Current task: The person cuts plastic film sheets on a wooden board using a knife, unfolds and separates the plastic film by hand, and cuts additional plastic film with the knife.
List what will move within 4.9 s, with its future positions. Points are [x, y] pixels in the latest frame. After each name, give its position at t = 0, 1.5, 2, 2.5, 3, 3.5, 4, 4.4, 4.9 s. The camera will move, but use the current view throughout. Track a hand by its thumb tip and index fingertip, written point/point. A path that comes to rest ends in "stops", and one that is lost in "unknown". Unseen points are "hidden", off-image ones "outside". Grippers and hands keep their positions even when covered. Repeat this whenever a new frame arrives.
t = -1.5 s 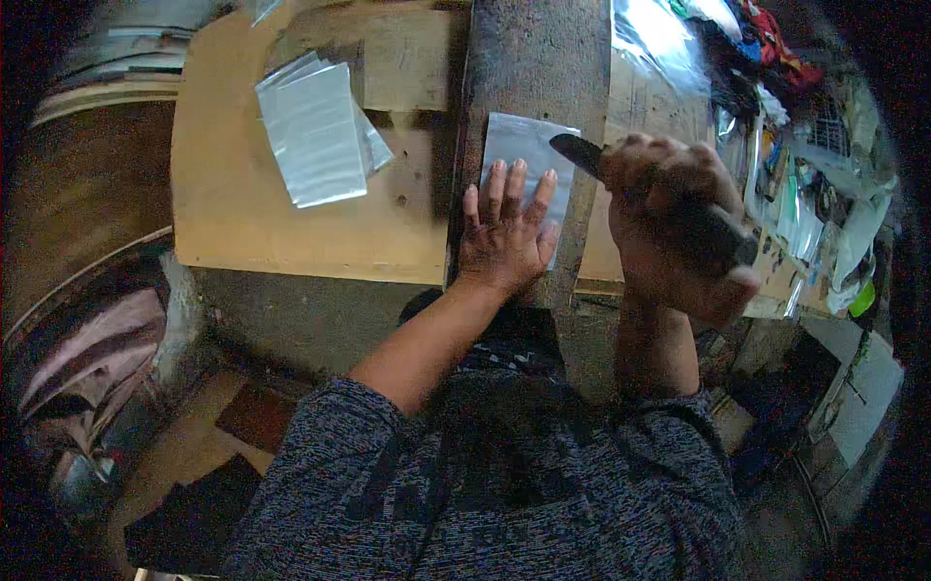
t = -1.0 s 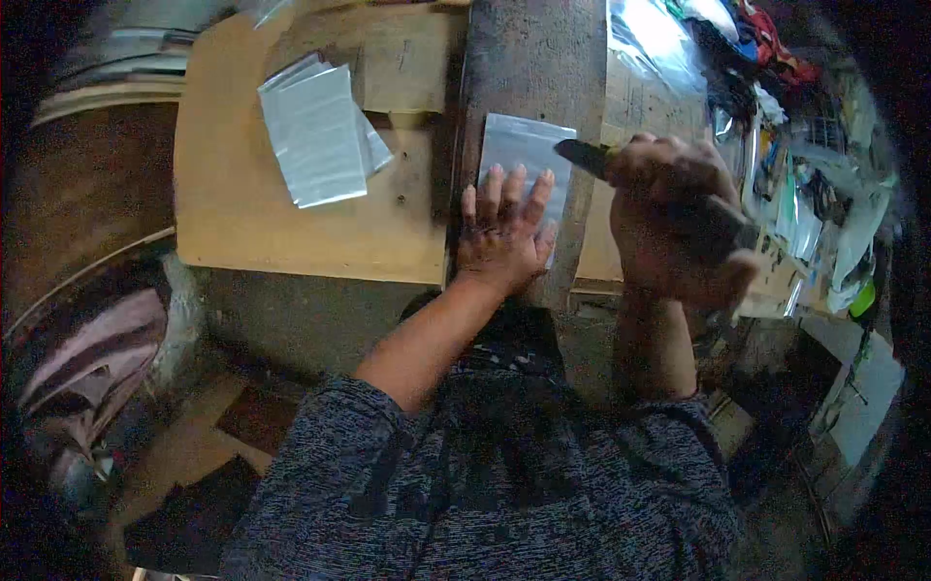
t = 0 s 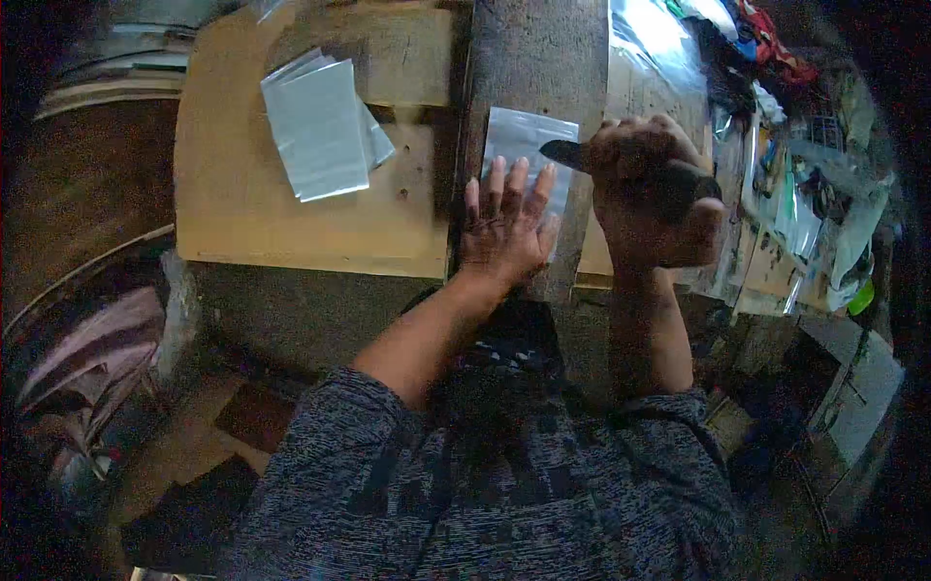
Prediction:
dark-handled knife: [601, 166] [569, 179] [619, 198] [630, 210] [520, 218] [581, 216] [618, 218] [608, 236] [537, 226]
left hand: [552, 219]/[548, 172] [547, 227]/[549, 192] [547, 221]/[552, 185] [533, 248]/[547, 214] [534, 249]/[537, 214] [534, 244]/[543, 209] [532, 245]/[546, 211] [535, 242]/[542, 213] [538, 247]/[537, 221]
right hand: [729, 222]/[644, 163] [706, 231]/[613, 155] [724, 280]/[651, 184] [734, 277]/[664, 201] [640, 307]/[554, 193] [721, 306]/[627, 202] [746, 296]/[656, 200] [727, 352]/[668, 246] [674, 289]/[584, 208]

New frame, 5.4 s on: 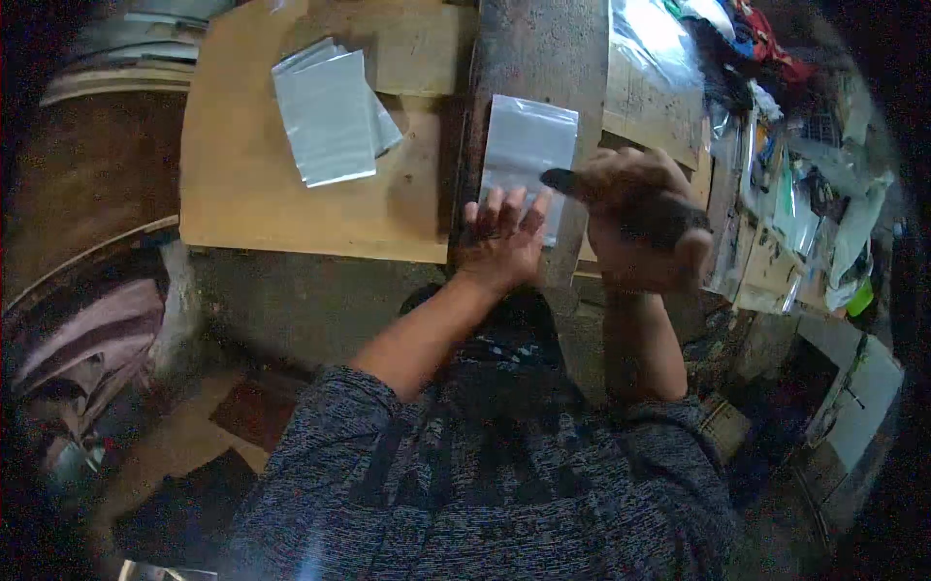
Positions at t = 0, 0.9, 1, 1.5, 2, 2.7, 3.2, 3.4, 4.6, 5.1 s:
dark-handled knife: [596, 195] [623, 217] [606, 221] [536, 211] [581, 220] [592, 247] [542, 245] [553, 236] [548, 267] [536, 256]
left hand: [538, 230]/[544, 198] [534, 286]/[538, 235] [534, 288]/[536, 232] [533, 288]/[533, 235] [532, 286]/[535, 234] [533, 286]/[537, 234] [532, 285]/[533, 235] [532, 285]/[536, 234] [527, 298]/[526, 248] [526, 297]/[525, 246]
right hand: [698, 261]/[613, 192] [712, 285]/[642, 206] [734, 310]/[663, 221] [665, 265]/[576, 180] [694, 281]/[620, 205] [705, 322]/[633, 238] [655, 326]/[581, 199] [653, 308]/[584, 206] [657, 355]/[593, 267] [648, 339]/[587, 256]

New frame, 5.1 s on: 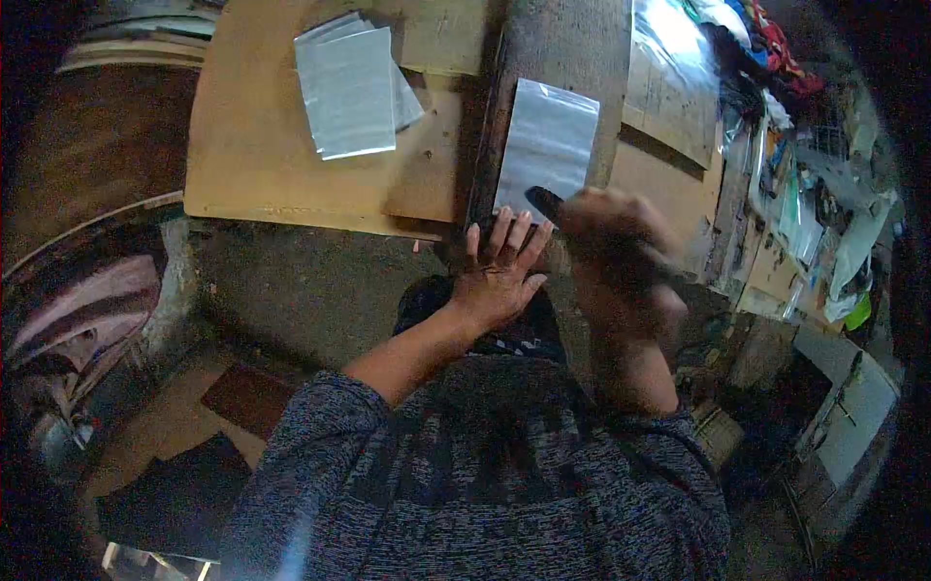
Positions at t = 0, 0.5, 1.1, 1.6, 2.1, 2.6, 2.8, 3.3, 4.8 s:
dark-handled knife: [576, 224] [632, 235] [654, 242] [560, 232] [604, 229] [643, 235] [650, 236] [597, 251] [630, 249]
left hand: [540, 282]/[544, 229] [539, 282]/[548, 229] [545, 283]/[550, 228] [548, 283]/[540, 239] [547, 280]/[548, 227] [549, 279]/[552, 224] [553, 278]/[554, 225] [514, 182]/[540, 135] unknown
right hand: [685, 308]/[623, 228] [731, 345]/[674, 262] [746, 330]/[686, 236] [668, 321]/[599, 228] [712, 321]/[646, 246] [736, 299]/[678, 234] [744, 294]/[685, 227] [719, 359]/[636, 258] [723, 324]/[677, 263]

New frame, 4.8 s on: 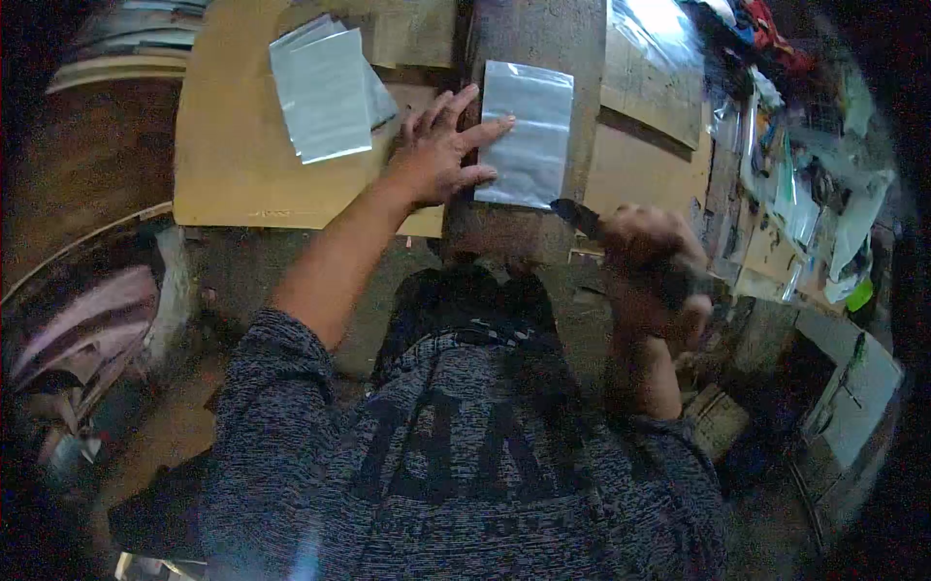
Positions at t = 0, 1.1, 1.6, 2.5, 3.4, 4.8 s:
dark-handled knife: [601, 232] [603, 236] [614, 217] [529, 95] [656, 213] [633, 141]
right hand: [706, 309]/[655, 245] [715, 358]/[664, 250] [728, 350]/[664, 254] [662, 129]/[556, 74] [631, 195]/[655, 174] [587, 189]/[604, 171]

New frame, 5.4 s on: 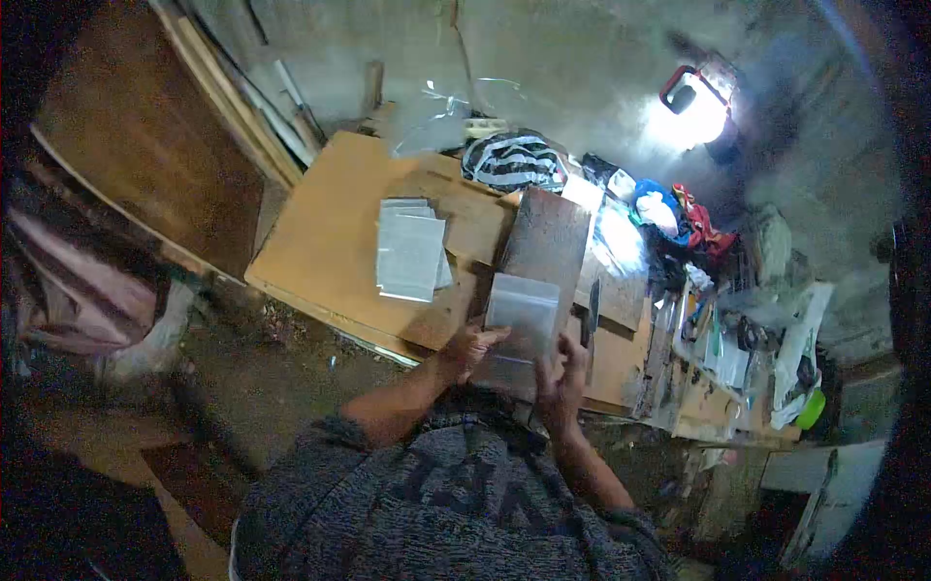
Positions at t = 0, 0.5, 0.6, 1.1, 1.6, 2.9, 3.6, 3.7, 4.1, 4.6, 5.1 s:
dark-handled knife: [592, 322] [592, 322] [592, 322] [592, 322] [592, 322] [602, 285] [556, 276] [553, 274] [553, 277] [557, 282] [576, 292]
clear plastic film bag: [516, 334] [510, 357] [510, 354] [521, 332] stops
left hand: [507, 336]/[513, 337] [507, 345]/[512, 345] [503, 359]/[502, 347] [528, 346]/[540, 316] [535, 349]/[545, 309] [538, 349]/[546, 302] [538, 344]/[541, 305] stops
right hand: [537, 358]/[554, 331] [550, 331]/[544, 336] [553, 325]/[547, 329] [554, 307]/[555, 311] [577, 359]/[595, 352] [655, 300]/[625, 271] [608, 313]/[579, 268] [601, 300]/[570, 263] [605, 302]/[573, 265] [601, 307]/[577, 272] [630, 317]/[596, 286]

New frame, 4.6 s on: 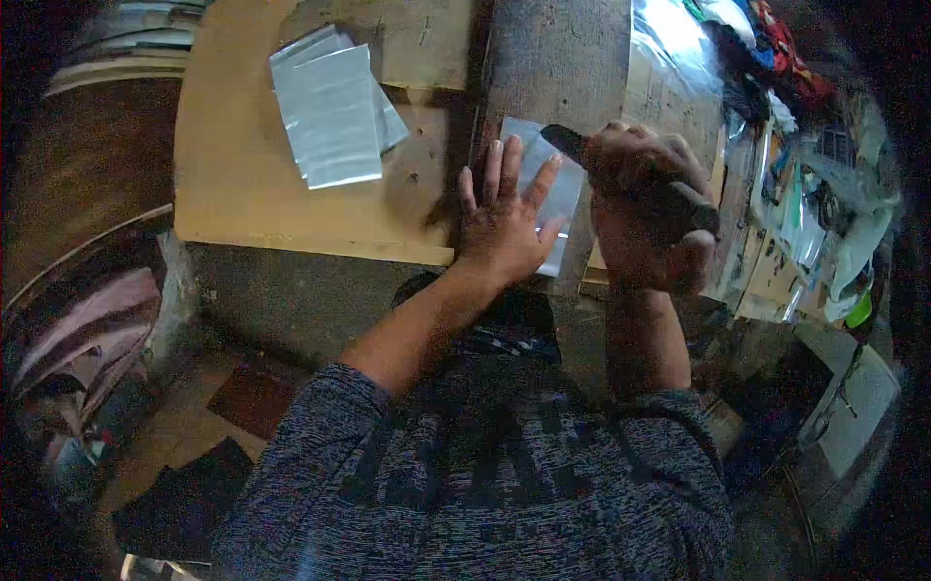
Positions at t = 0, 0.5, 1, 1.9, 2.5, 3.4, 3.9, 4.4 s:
dark-handled knife: [601, 160] [640, 175] [607, 195] [646, 205] [586, 190] [644, 225] [576, 220] [633, 249]
right hand: [709, 256]/[645, 128] [753, 270]/[685, 161] [729, 350]/[671, 210] [755, 296]/[702, 196] [707, 303]/[631, 185] [741, 337]/[691, 226] [693, 322]/[622, 205] [730, 361]/[680, 260]

